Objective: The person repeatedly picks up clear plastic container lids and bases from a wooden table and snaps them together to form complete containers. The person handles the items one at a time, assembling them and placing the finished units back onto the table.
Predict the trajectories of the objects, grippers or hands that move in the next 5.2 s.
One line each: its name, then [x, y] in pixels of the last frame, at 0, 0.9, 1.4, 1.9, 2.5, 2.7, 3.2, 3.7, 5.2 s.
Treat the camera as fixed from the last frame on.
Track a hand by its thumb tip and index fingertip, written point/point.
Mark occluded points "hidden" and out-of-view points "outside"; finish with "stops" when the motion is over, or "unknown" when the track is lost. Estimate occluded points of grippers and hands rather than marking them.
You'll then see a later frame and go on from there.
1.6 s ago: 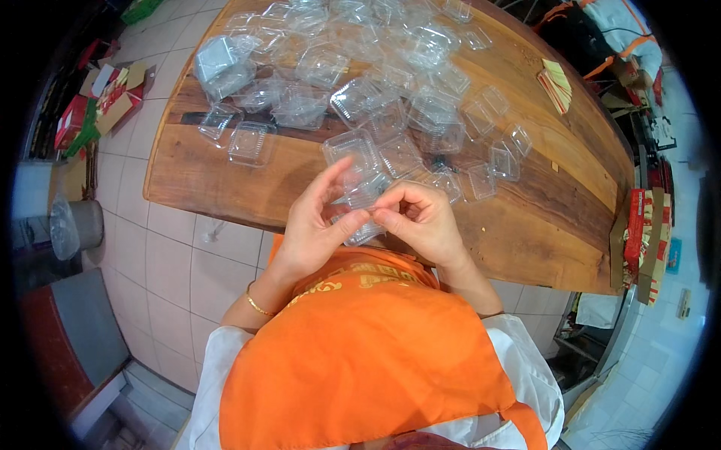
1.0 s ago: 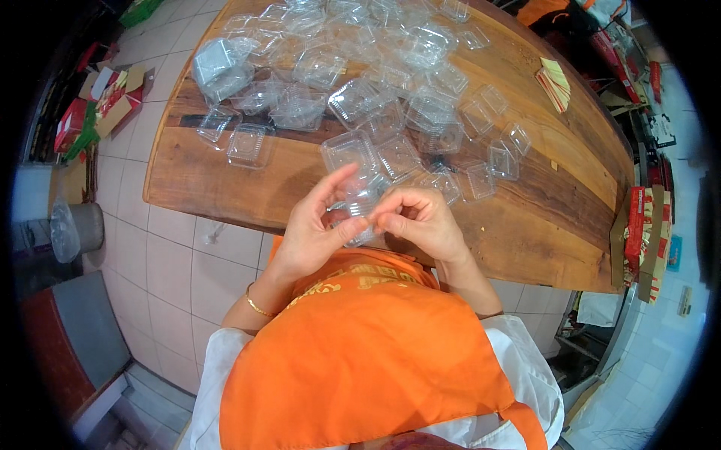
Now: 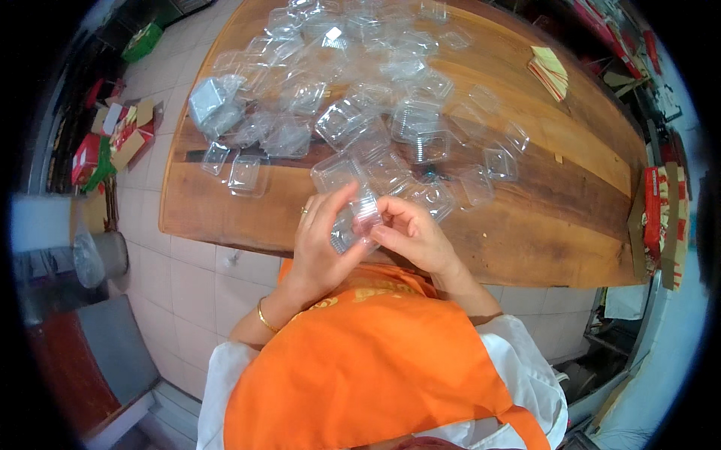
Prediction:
clear plastic clamshell container: [362, 208] [481, 114] hidden hidden hidden hidden hidden hidden hidden
thin bunch of clear clamshell containers: [336, 174] [334, 175] [356, 175] [354, 193] [356, 195] [356, 196] [357, 197] [363, 196] [438, 150]
left hand: [369, 243]/[352, 183] [314, 177]/[306, 175] [331, 182]/[327, 167] [374, 221]/[345, 155] [378, 223]/[352, 159] [377, 223]/[354, 160] [372, 224]/[355, 162] [382, 224]/[355, 158] [449, 163]/[437, 121]
right hand: [372, 227]/[363, 220] [467, 123]/[488, 103] [371, 214]/[370, 198] [376, 232]/[377, 224] [382, 230]/[383, 228] [381, 231]/[382, 227] [382, 230]/[379, 226] [389, 218]/[391, 213] [470, 178]/[460, 179]

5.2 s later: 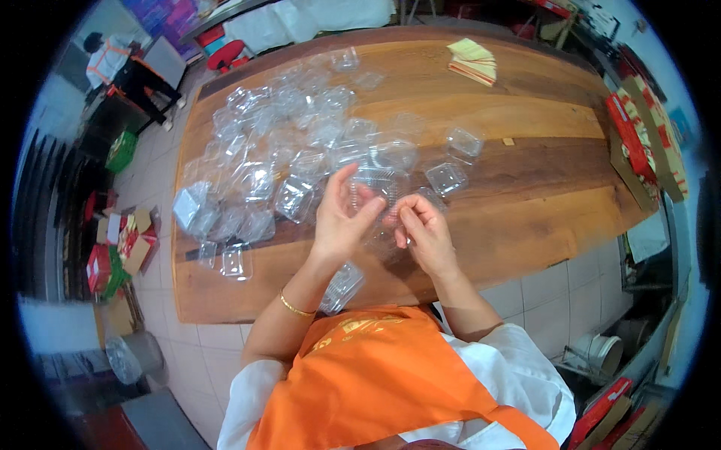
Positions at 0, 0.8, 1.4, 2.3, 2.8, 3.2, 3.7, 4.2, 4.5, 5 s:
thin bunch of clear clamshell containers: [371, 193] [342, 226] [321, 235] [326, 247] [330, 247] [331, 252] [333, 254] [336, 255] [332, 253] [304, 251]
left hand: [377, 203]/[358, 170] [323, 223]/[328, 216] [325, 262]/[292, 223] [335, 263]/[318, 226] [332, 264]/[321, 228] [329, 266]/[330, 232] [339, 269]/[329, 226] [356, 279]/[329, 229] [357, 278]/[321, 227] [306, 257]/[286, 228]
right hand: [403, 207]/[396, 211] [376, 220]/[375, 229] [354, 214]/[356, 215] [348, 256]/[344, 256] [349, 255]/[341, 256] [350, 257]/[342, 258] [348, 263]/[346, 266] [347, 259]/[347, 261] [350, 260]/[348, 264] [371, 185]/[369, 191]

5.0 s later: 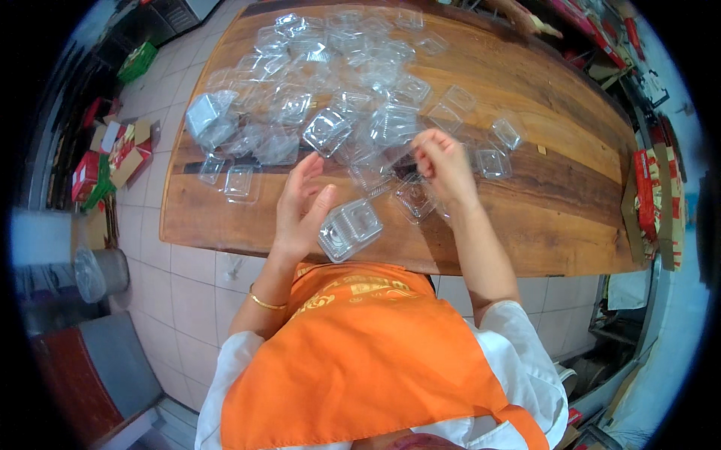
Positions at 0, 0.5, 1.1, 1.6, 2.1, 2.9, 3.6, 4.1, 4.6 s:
thin bunch of clear clamshell containers: [329, 186] [347, 187] [342, 194] [350, 196] [351, 198] [349, 196] [336, 199] [328, 207] [324, 224]
left hand: [331, 192]/[317, 157] [338, 183]/[340, 160] [352, 203]/[333, 161] [355, 210]/[349, 166] [349, 206]/[355, 167] [353, 200]/[347, 166] [334, 209]/[332, 184] [317, 210]/[319, 193] [301, 204]/[321, 187]
right hand: [419, 140]/[415, 145] [382, 205]/[380, 200] [366, 220]/[371, 214] [374, 222]/[372, 224] [372, 216]/[367, 223] [362, 227]/[360, 221] [355, 209]/[356, 203] [334, 210]/[338, 211] [325, 245]/[318, 234]

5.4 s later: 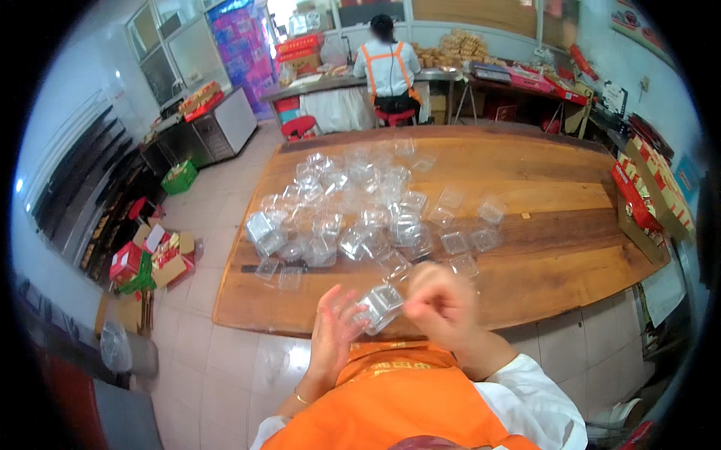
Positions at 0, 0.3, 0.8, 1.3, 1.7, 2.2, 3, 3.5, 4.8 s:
thin bunch of clear clamshell containers: [347, 314] [346, 315] [361, 311] [353, 308] [355, 300] [354, 290] [369, 290] [381, 293] [384, 290]
left hand: [321, 304]/[340, 287] [340, 315]/[335, 289] [360, 312]/[354, 289] [359, 314]/[347, 289] [366, 307]/[348, 282] [362, 299]/[352, 269] [375, 292]/[370, 268] [385, 294]/[382, 271] [395, 298]/[384, 269]
right hand: [406, 311]/[407, 313] [357, 337]/[357, 331] [366, 329]/[365, 329] [363, 328]/[364, 324] [368, 313]/[369, 312] [364, 304]/[364, 307] [380, 302]/[380, 306] [392, 303]/[388, 308] [398, 303]/[396, 307]

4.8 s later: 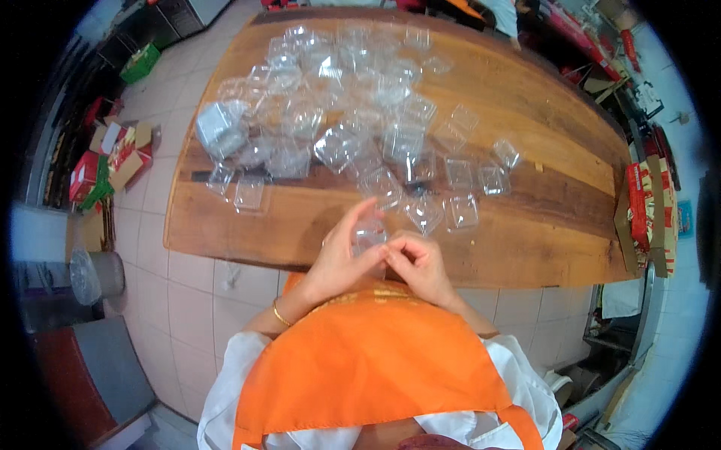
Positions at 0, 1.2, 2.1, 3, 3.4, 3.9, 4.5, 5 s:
thin bunch of clear clamshell containers: [368, 233] [366, 238] [366, 236] [371, 243] [373, 244] [374, 251] [375, 254] [384, 262]
left hand: [383, 249]/[371, 202] [378, 254]/[374, 209] [381, 258]/[369, 206] [380, 261]/[376, 221] [381, 259]/[376, 222] [381, 260]/[381, 225] [383, 267]/[383, 228] [382, 260]/[384, 240]
right hand: [385, 252]/[381, 256] [384, 268]/[382, 258] [391, 258]/[390, 250] [392, 263]/[395, 258] [393, 260]/[396, 256] [390, 264]/[394, 260] [392, 264]/[394, 264] [388, 262]/[385, 263]

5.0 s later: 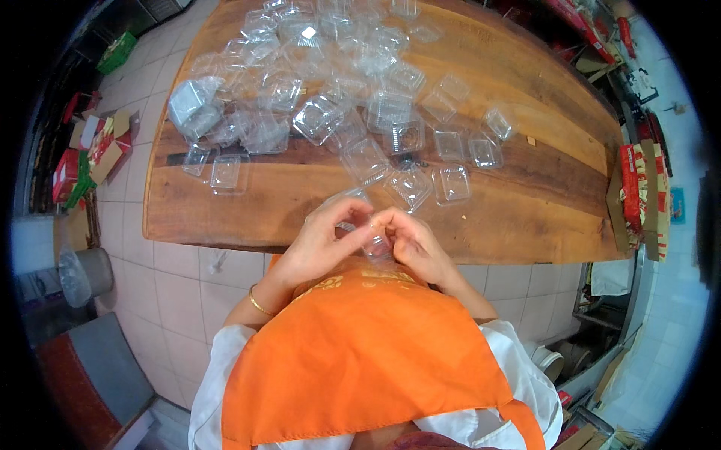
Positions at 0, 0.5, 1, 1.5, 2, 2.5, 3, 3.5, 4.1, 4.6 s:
stack of clear plastic containers: [344, 206] [344, 206] [350, 213] [354, 210] [361, 214] [361, 214] [360, 211] [356, 206] [340, 205] [331, 192]
thin bunch of clear clamshell containers: [373, 238] [442, 109] hidden hidden hidden hidden hidden hidden hidden hidden
open clear clamshell container: [491, 138] [491, 138] [491, 138] [491, 138] [500, 117] [504, 98] stops
open clear clamshell container: [433, 186] [433, 186] [433, 186] [437, 201] hidden hidden hidden hidden hidden hidden
left hand: [370, 237]/[372, 214] [336, 213]/[318, 173] [352, 238]/[336, 186] [349, 238]/[324, 188] [350, 242]/[337, 193] [348, 243]/[336, 193] [351, 234]/[338, 191] [356, 228]/[332, 183] [353, 226]/[328, 180] [348, 239]/[300, 171]
right hand: [377, 238]/[374, 239] [462, 97]/[451, 89] [434, 116]/[449, 97] [418, 198]/[429, 167] [435, 149]/[453, 117] [395, 158]/[394, 122] [394, 123]/[389, 96] [446, 151]/[468, 127] [359, 228]/[346, 173] [413, 185]/[383, 142]

